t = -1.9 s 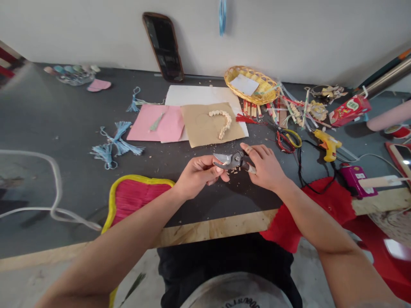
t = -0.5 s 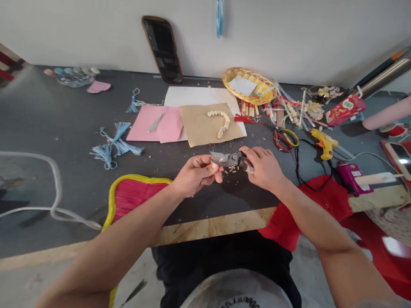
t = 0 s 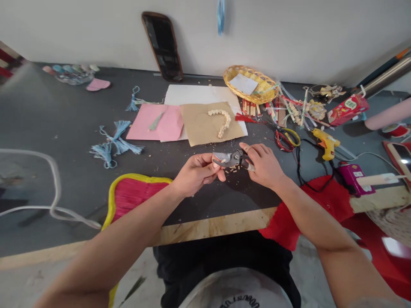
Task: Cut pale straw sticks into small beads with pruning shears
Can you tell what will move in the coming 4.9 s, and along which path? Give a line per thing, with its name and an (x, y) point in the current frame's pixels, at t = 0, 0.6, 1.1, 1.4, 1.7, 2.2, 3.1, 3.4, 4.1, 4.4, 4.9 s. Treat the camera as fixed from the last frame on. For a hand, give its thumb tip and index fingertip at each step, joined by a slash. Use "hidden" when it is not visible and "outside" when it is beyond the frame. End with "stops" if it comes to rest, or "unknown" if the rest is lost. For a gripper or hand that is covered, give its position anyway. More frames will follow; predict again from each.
pruning shears: (236, 158) (236, 160) (236, 161) (236, 162) (235, 160) (261, 138) (283, 122) (283, 124) (234, 151) stops
pale straw stick: (218, 165) (220, 168) (221, 172) (219, 174) (218, 172) (213, 155) (222, 161) (220, 159) (216, 154) stops
left hand: (224, 165)/(222, 170) (226, 169)/(224, 174) (225, 171)/(222, 176) (222, 172)/(220, 179) (220, 170)/(220, 176) (215, 157)/(216, 160) (223, 163)/(223, 163) (222, 161)/(223, 162) (218, 156)/(217, 156) stops
right hand: (247, 161)/(240, 145) (247, 162)/(240, 145) (246, 161)/(239, 146) (246, 163)/(238, 149) (248, 161)/(239, 146) (259, 147)/(265, 134) (284, 135)/(266, 130) (275, 143)/(269, 130) (248, 165)/(241, 156) (246, 166)/(240, 156) (244, 166)/(239, 157)

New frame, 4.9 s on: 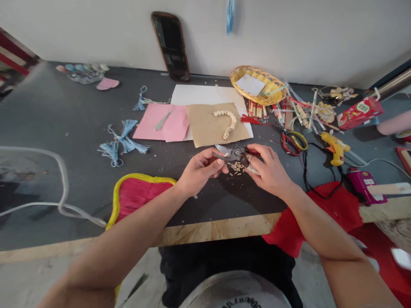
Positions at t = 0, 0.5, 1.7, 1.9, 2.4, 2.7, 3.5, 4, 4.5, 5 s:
pruning shears: (238, 153) (238, 159) (237, 163) (248, 149) (262, 144) (261, 145) stops
pale straw stick: (223, 157) (226, 162) (230, 172) (229, 169) (226, 168) (220, 160) (213, 164) stops
left hand: (224, 161)/(224, 162) (227, 165)/(225, 167) (232, 171)/(233, 177) (232, 169)/(232, 176) (231, 169)/(231, 171) (222, 162)/(224, 163) (167, 102)/(164, 87) (105, 91)/(103, 86) (116, 87)/(115, 92) (204, 104)/(207, 109)
right hand: (248, 169)/(244, 159) (249, 168)/(245, 147) (251, 165)/(244, 152) (256, 158)/(254, 141) (258, 155)/(268, 135) (258, 156)/(267, 139) (266, 152)/(260, 148) (257, 154)/(250, 150) (255, 153)/(247, 151) (257, 155)/(250, 155)

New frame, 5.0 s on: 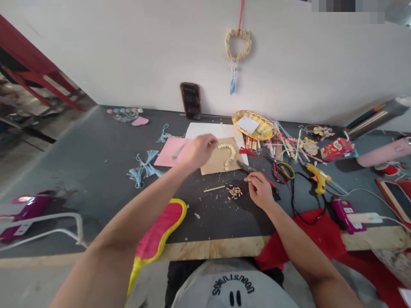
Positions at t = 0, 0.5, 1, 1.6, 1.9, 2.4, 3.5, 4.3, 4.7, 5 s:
pink hand fan with yellow rim: (161, 228) (161, 228) (161, 228) (161, 228) (161, 228) (165, 233) (171, 232) stops
left hand: (212, 145)/(214, 148) (229, 190)/(232, 192) (228, 190)/(230, 191) (215, 190)/(217, 186) (184, 185)/(188, 180) (176, 196)/(186, 188) (109, 113)/(85, 101) (153, 115)/(145, 111) (179, 147)/(185, 147) (175, 148)/(186, 149)
right hand: (252, 184)/(245, 184) (246, 191)/(238, 186) (244, 194)/(235, 193) (247, 188)/(241, 187) (249, 187)/(243, 185) (251, 187)/(244, 185) (264, 179)/(260, 174) (257, 177)/(251, 176) (261, 176)/(255, 175) (260, 176)/(254, 175)

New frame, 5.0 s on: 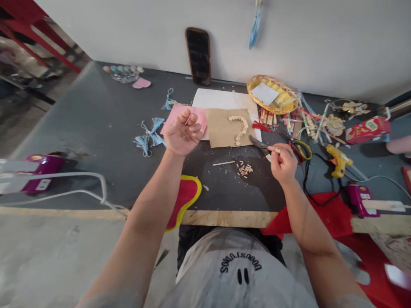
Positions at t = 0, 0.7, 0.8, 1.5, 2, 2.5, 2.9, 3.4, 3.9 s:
pruning shears: (265, 148) (265, 148) (265, 148) (265, 148) (265, 148) (265, 148) (265, 148) (265, 148) (292, 135)
pale straw stick: (224, 163) (224, 163) (224, 163) (224, 163) (224, 163) (224, 163) (224, 163) (230, 160) (244, 150)
red cloth: (315, 216) (315, 216) (315, 216) (315, 216) (300, 217) (303, 211) stops
left hand: (181, 110)/(193, 114) (223, 141)/(224, 137) (226, 151)/(227, 149) (265, 203)/(263, 202) (280, 220)/(276, 217) (282, 183)/(280, 183) (259, 181)/(258, 178) (228, 161)/(227, 160) (246, 152)/(242, 154)
right hand: (276, 152)/(269, 149) (266, 156)/(271, 157) (266, 156)/(270, 156) (278, 147)/(278, 140) (348, 124)/(336, 105) (302, 135)/(298, 127) (283, 144)/(281, 138) (265, 158)/(271, 159) (283, 144)/(283, 142)

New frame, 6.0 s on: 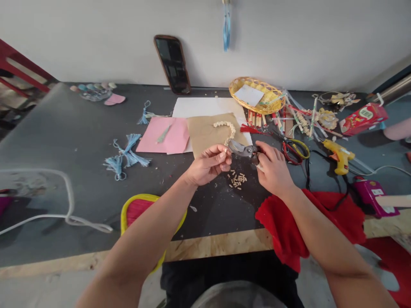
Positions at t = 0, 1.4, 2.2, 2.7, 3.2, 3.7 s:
pruning shears: (249, 151) (247, 157) (247, 154) (267, 148) (266, 153) (266, 153)
left hand: (227, 156)/(227, 154) (231, 159)/(227, 162) (231, 158)/(229, 158) (229, 156)/(230, 155) (230, 154)/(231, 152) (231, 156)/(233, 155)
right hand: (259, 166)/(253, 159) (259, 166)/(253, 164) (258, 164)/(253, 163) (265, 155)/(268, 148) (245, 173)/(240, 171) (244, 173)/(241, 174)

